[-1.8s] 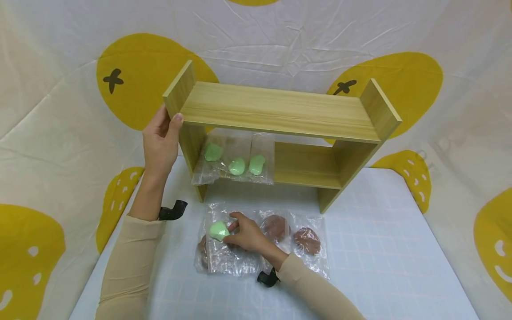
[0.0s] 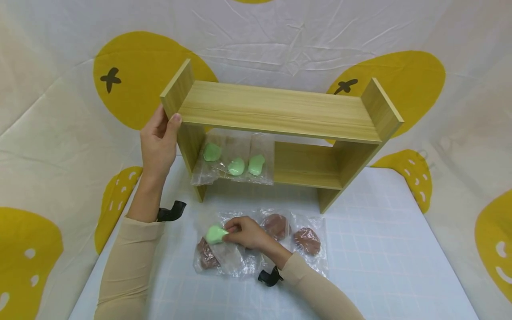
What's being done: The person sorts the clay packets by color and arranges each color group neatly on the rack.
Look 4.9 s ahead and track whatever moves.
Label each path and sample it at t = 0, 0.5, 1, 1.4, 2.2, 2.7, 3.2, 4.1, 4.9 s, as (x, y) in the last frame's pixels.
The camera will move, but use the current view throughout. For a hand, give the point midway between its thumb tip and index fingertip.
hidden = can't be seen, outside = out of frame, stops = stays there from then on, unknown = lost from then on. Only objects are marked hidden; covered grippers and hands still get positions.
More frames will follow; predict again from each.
green clay packet in clear bag: (215, 235) (216, 237) (228, 229) (245, 216) (286, 189) (289, 187) (292, 183) (290, 173) (288, 166)
right hand: (220, 238) (222, 241) (237, 236) (253, 224) (293, 197) (297, 194) (299, 196) (296, 195) (288, 204)

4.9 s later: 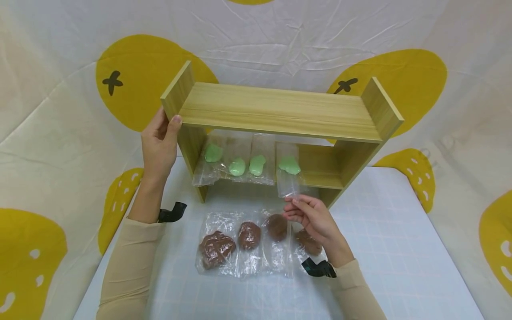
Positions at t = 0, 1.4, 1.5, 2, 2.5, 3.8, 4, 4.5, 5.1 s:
brown clay packet in clear bag: (308, 244) (308, 244) (308, 244) (308, 244) (308, 244) (312, 242) (316, 241) (316, 238) (316, 236)
right hand: (289, 204) (292, 200) (295, 202) (314, 211) (332, 217) (329, 238) (331, 234) (328, 232) (325, 237)

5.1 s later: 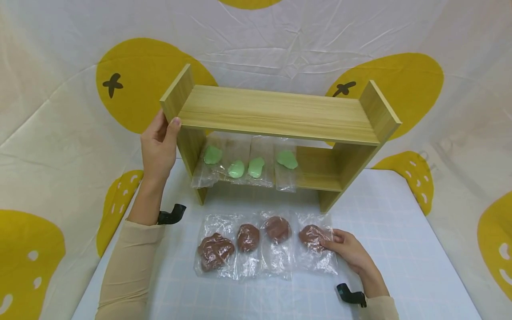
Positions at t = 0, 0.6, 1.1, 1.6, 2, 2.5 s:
brown clay packet in clear bag: (314, 238) (316, 237) (314, 235) (307, 236) (291, 228) (272, 200)
right hand: (324, 239) (327, 237) (325, 236) (319, 235) (306, 225) (286, 197)

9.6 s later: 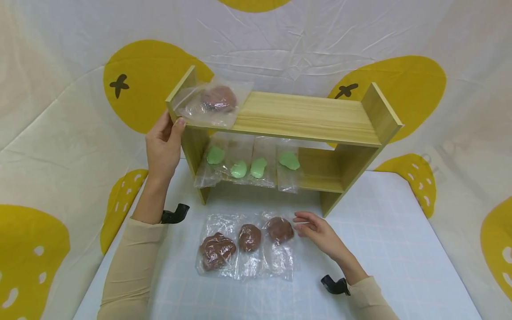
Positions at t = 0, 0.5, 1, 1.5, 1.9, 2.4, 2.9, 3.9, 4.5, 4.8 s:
right hand: (297, 223) (293, 226) (289, 227) (288, 230) (288, 227) (288, 229) (287, 228) stops

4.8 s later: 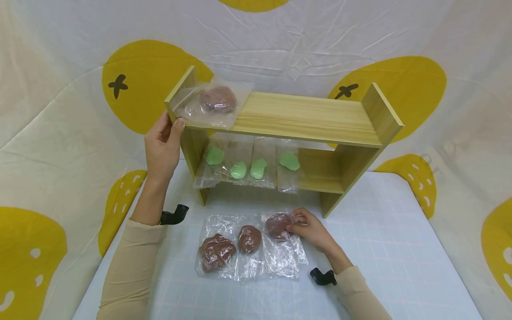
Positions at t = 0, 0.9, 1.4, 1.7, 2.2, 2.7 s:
brown clay packet in clear bag: (278, 228) (278, 228) (277, 207) (278, 192) (285, 151) (280, 93)
right hand: (289, 225) (292, 224) (292, 203) (294, 189) (308, 148) (299, 90)

